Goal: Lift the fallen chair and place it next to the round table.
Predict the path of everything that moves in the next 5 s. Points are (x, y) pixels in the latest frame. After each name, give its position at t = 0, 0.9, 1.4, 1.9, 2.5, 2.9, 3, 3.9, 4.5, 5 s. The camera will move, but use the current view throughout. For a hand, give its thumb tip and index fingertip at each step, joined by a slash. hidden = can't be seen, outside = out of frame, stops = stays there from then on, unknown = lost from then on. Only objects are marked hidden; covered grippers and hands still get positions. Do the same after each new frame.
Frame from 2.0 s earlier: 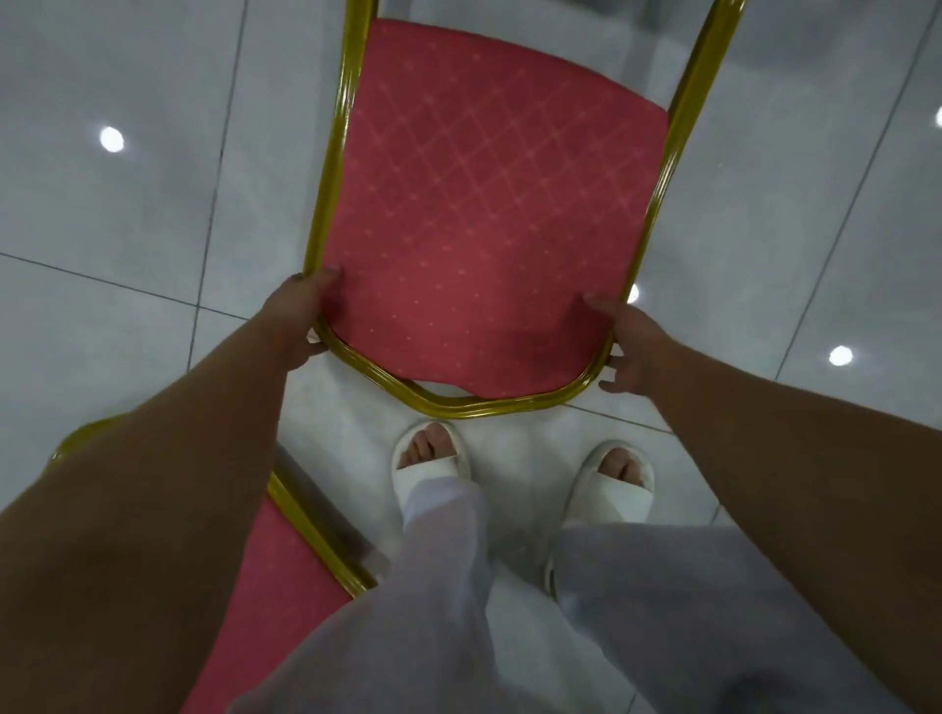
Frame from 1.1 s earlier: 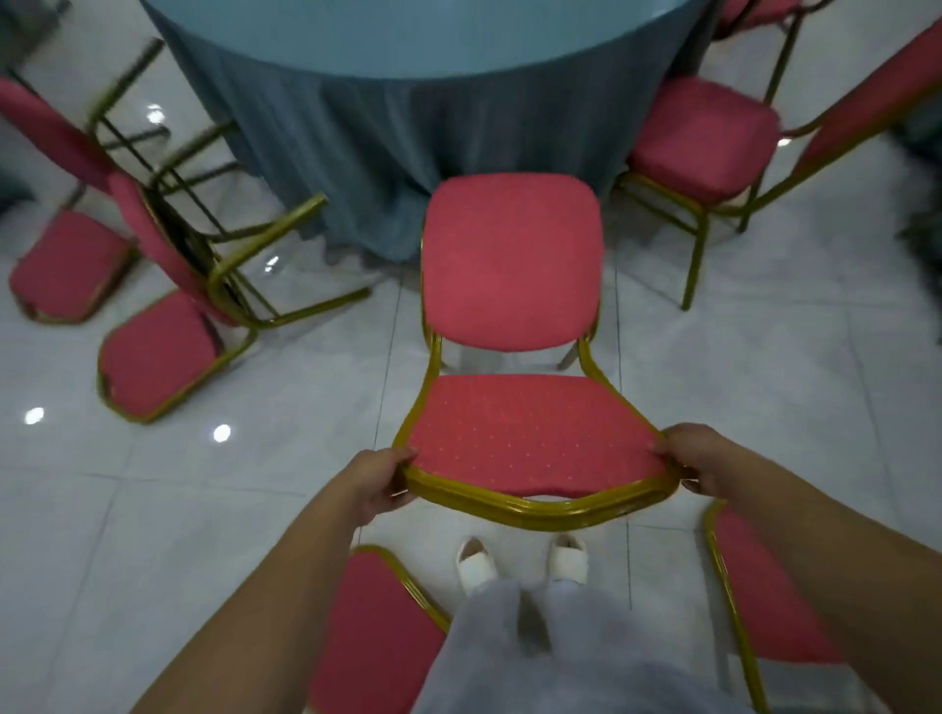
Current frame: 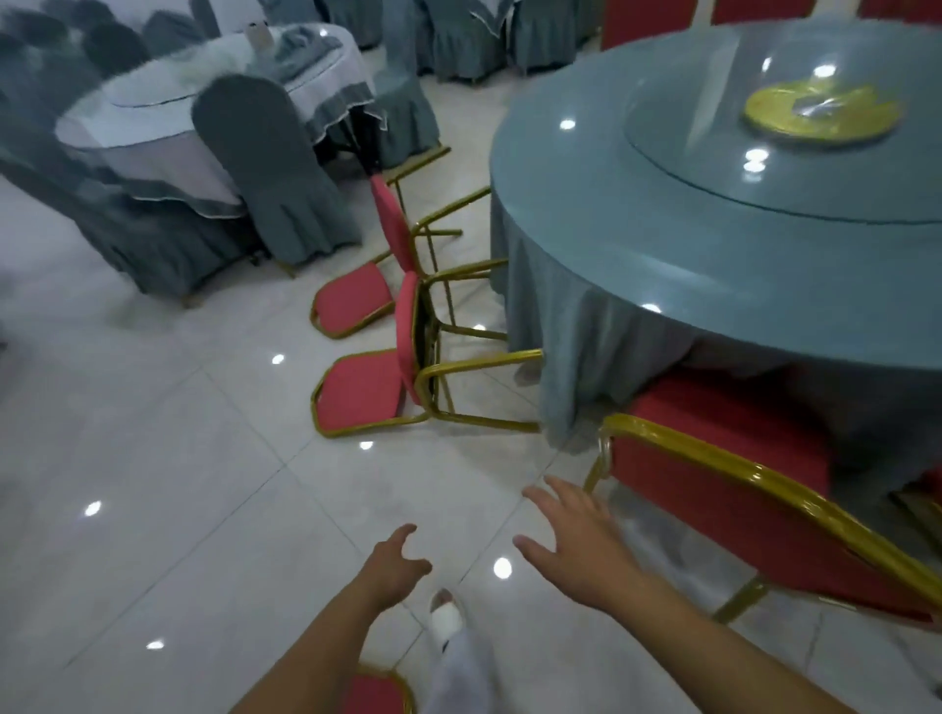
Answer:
red chair with gold frame: (397, 368) (397, 368) (397, 368) (397, 368) (397, 368) (368, 388) (359, 381) (340, 270) (401, 234) (524, 355)
left hand: (430, 566)/(417, 527) (204, 359)/(203, 350) (223, 266)/(231, 262) (278, 253)/(292, 254) (331, 350)/(344, 342) (352, 358)/(354, 359) (344, 349)/(344, 352) (295, 229)/(295, 234) (356, 184)/(363, 205) (272, 184)/(279, 189)
right hand: (516, 530)/(523, 482) (303, 331)/(322, 320) (305, 266)/(328, 266) (272, 315)/(291, 328) (322, 392)/(328, 420) (337, 409)/(337, 420) (326, 402)/(327, 415) (263, 307)/(275, 318) (339, 192)/(358, 191) (274, 171)/(293, 165)

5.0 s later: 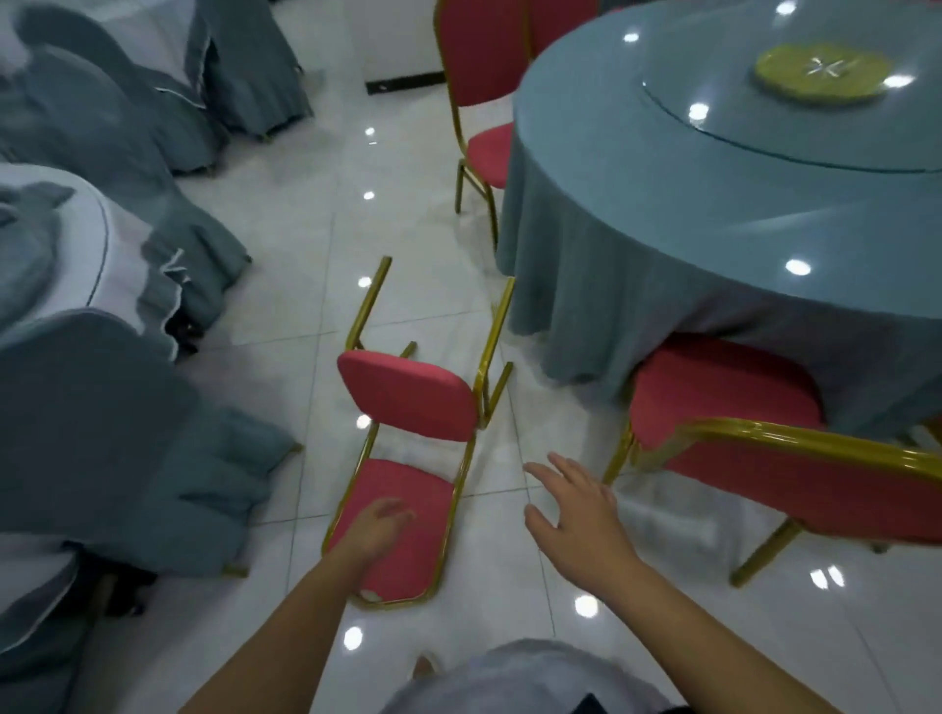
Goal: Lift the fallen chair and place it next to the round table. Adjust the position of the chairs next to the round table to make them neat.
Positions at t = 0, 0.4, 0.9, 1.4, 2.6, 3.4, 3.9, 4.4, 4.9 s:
red chair with gold frame: (405, 449) (405, 449) (405, 449) (405, 449) (408, 504) (467, 375) (502, 298) (512, 319) (512, 319)
left hand: (413, 516)/(406, 509) (228, 553)/(225, 546) (187, 515)/(186, 511) (237, 502)/(244, 496) (306, 523)/(305, 531) (297, 346)/(306, 338) (349, 219)/(360, 217) (335, 154)/(343, 153) (319, 100)/(326, 100)
right hand: (527, 503)/(526, 458) (390, 491)/(399, 462) (354, 461)/(375, 446) (357, 561)/(389, 563) (395, 565)/(420, 572) (423, 419)/(440, 419) (394, 210)/(417, 207) (398, 131)/(406, 126) (374, 83)/(381, 82)

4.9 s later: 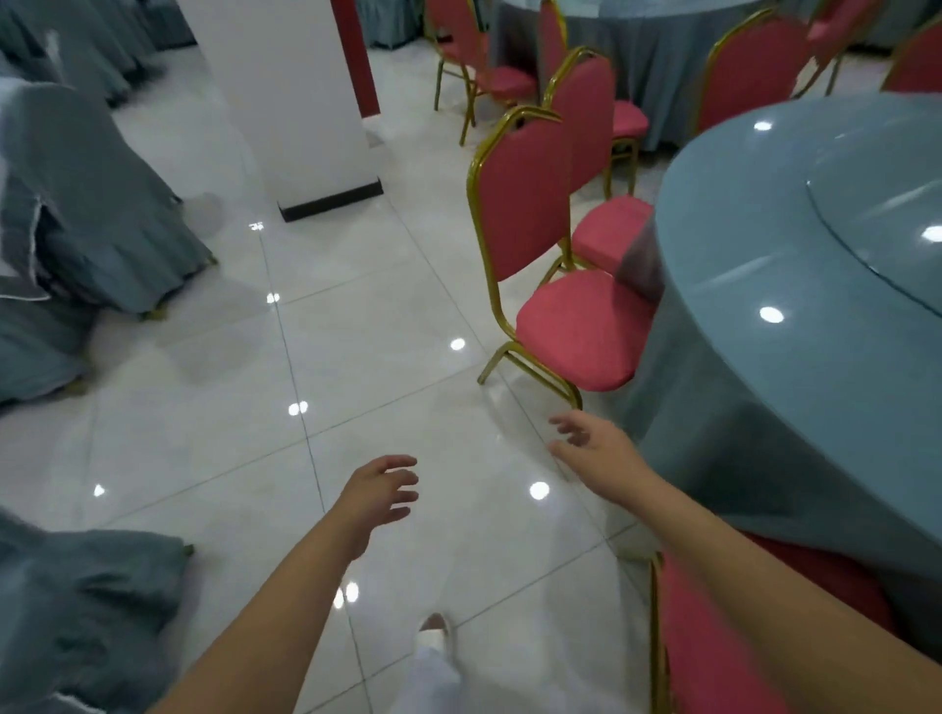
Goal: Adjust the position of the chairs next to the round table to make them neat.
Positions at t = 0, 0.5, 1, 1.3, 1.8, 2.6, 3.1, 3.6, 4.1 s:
red chair with gold frame: (552, 272) (552, 272) (545, 266) (564, 278) (535, 314) (559, 336) (624, 473) stops
left hand: (415, 480)/(421, 467) (384, 270)/(390, 259) (373, 190)/(375, 182) (407, 167)/(417, 161) (449, 178)/(486, 158) (475, 218)/(498, 220) (459, 129)/(478, 117) (488, 74)/(504, 61) (547, 51)/(569, 33)
right hand: (550, 438)/(548, 417) (480, 273)/(509, 260) (459, 149)/(503, 155) (470, 171)/(507, 169) (428, 246)/(438, 232) (465, 219)/(483, 224) (470, 126)/(487, 124) (492, 69)/(528, 78) (550, 89)/(571, 86)

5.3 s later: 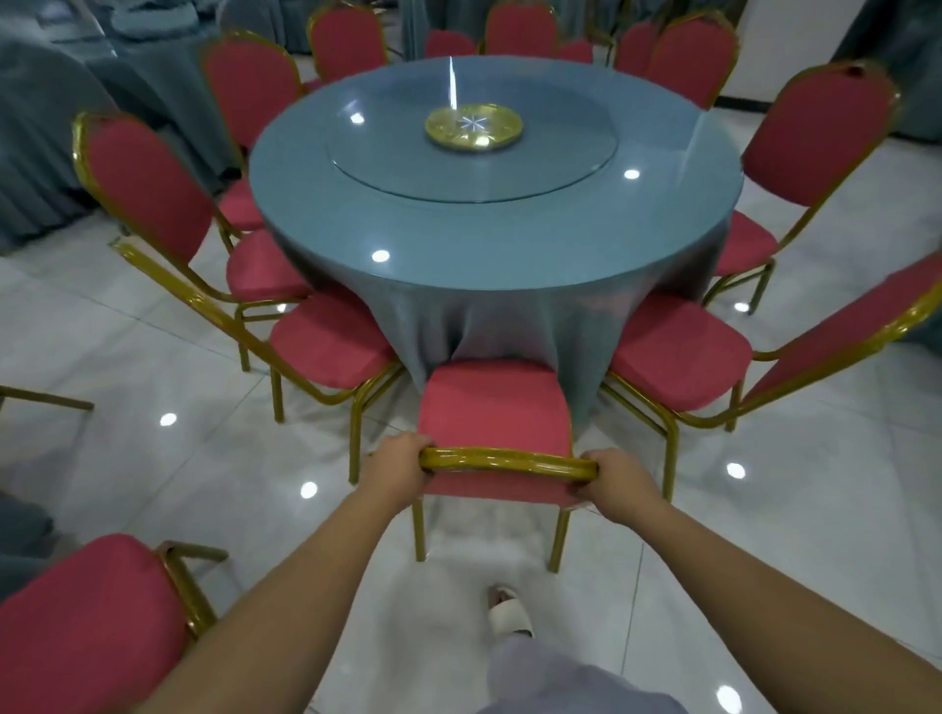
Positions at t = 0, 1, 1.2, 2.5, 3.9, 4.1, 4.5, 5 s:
red chair with gold frame: (497, 434) (474, 398) stops
red chair with gold frame: (287, 336) (287, 336) (287, 336) (278, 312) (278, 336) stops
red chair with gold frame: (191, 221) (191, 221) (191, 221) (191, 221) (191, 221) (191, 221) (191, 221) (212, 214)
left hand: (425, 470)/(434, 461) (165, 370)/(148, 337) (91, 340)/(75, 304) (108, 253)/(98, 252) (73, 249)/(108, 231) (34, 207)/(58, 189) outside (48, 127)/(61, 96)
right hand: (570, 491)/(575, 486) (252, 336)/(263, 311) (177, 320)/(195, 294) (160, 292)/(161, 295) (72, 207)/(116, 201) (70, 190)/(96, 184) (6, 162)/(21, 147) (43, 128)/(77, 121)

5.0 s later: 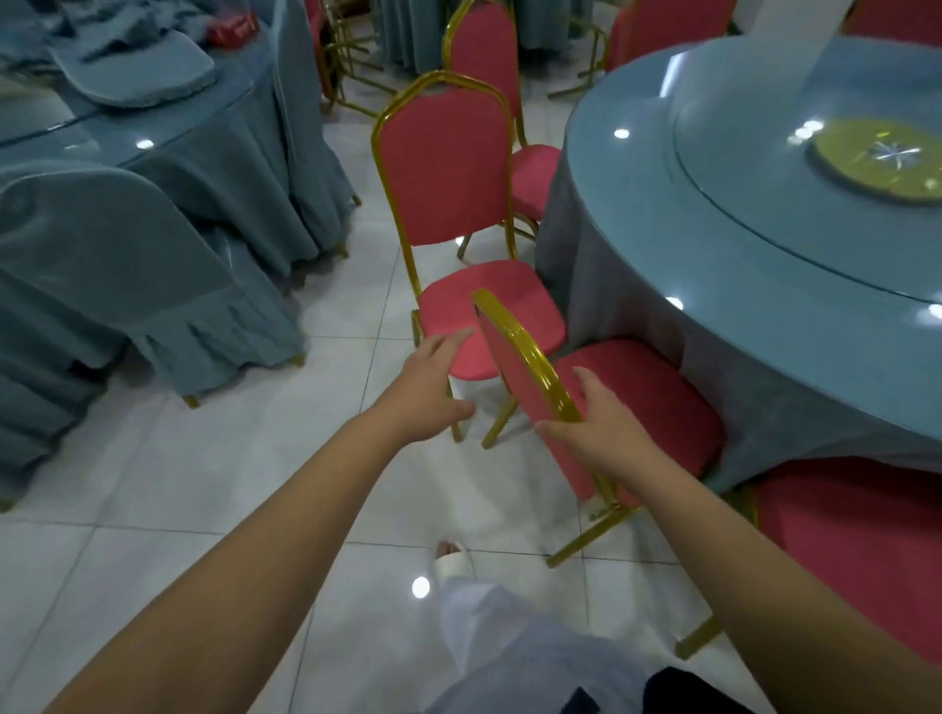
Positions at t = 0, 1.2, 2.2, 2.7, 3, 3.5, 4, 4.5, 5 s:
red chair with gold frame: (596, 405) (576, 400) (505, 291) stops
red chair with gold frame: (468, 236) (468, 236) (468, 236) (468, 236) (472, 241) (458, 253) (410, 254) (476, 285) (502, 274)
left hand: (476, 404)/(468, 324) (458, 349)/(480, 363) (313, 164)/(322, 139) (332, 91)/(345, 76) (351, 75)/(365, 64) (413, 83)/(450, 59) (338, 91)/(343, 101) (368, 118)/(377, 125) (390, 107)/(421, 99)
right hand: (534, 425)/(559, 376) (540, 441)/(547, 428) (366, 163)/(394, 158) (361, 67)/(422, 92) (415, 99)/(448, 100) (380, 102)/(417, 91) (292, 123)/(321, 105) (361, 162)/(377, 151) (382, 115)/(409, 118)

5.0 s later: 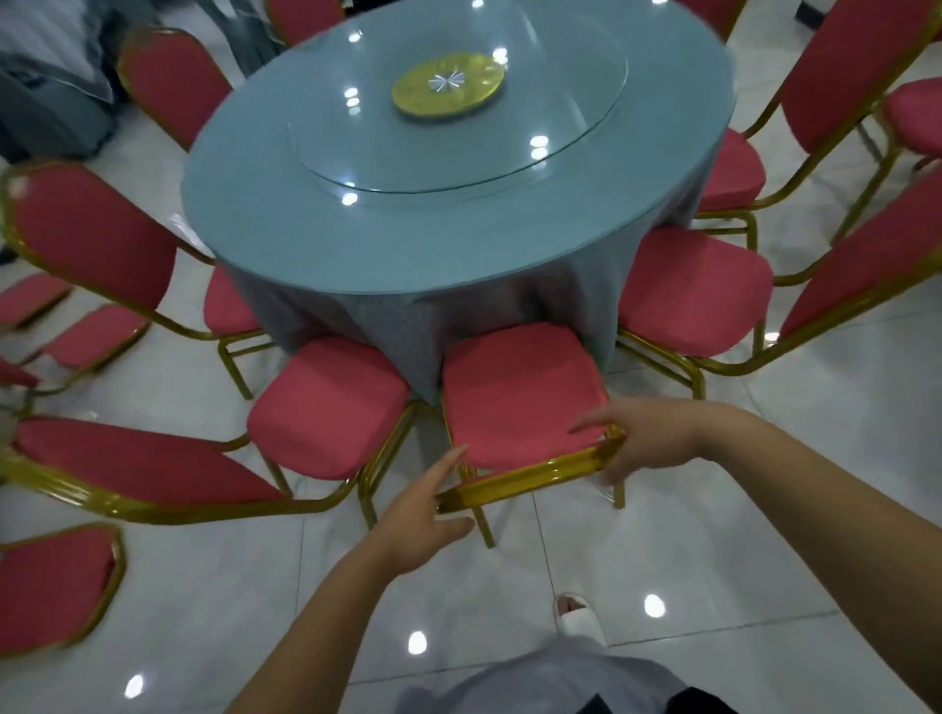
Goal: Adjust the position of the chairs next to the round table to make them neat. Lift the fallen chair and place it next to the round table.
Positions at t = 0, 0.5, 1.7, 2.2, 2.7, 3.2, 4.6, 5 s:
red chair with gold frame: (132, 258) (132, 258) (132, 258) (132, 258) (132, 258) (145, 233) hidden hidden
red chair with gold frame: (523, 420) (548, 420) (548, 420) (548, 420) hidden hidden hidden hidden
red chair with gold frame: (258, 442) (258, 442) (283, 402) (312, 396) (312, 396) (312, 396) hidden hidden
left hand: (473, 520)/(468, 444) (116, 538)/(106, 494) (27, 379)/(43, 363) outside outside (21, 179)/(32, 147) outside (70, 293)/(83, 296)
right hand: (595, 476)/(563, 433) (210, 515)/(209, 486) (82, 450)/(77, 400) outside outside outside/(19, 169) outside (72, 252)/(84, 253)

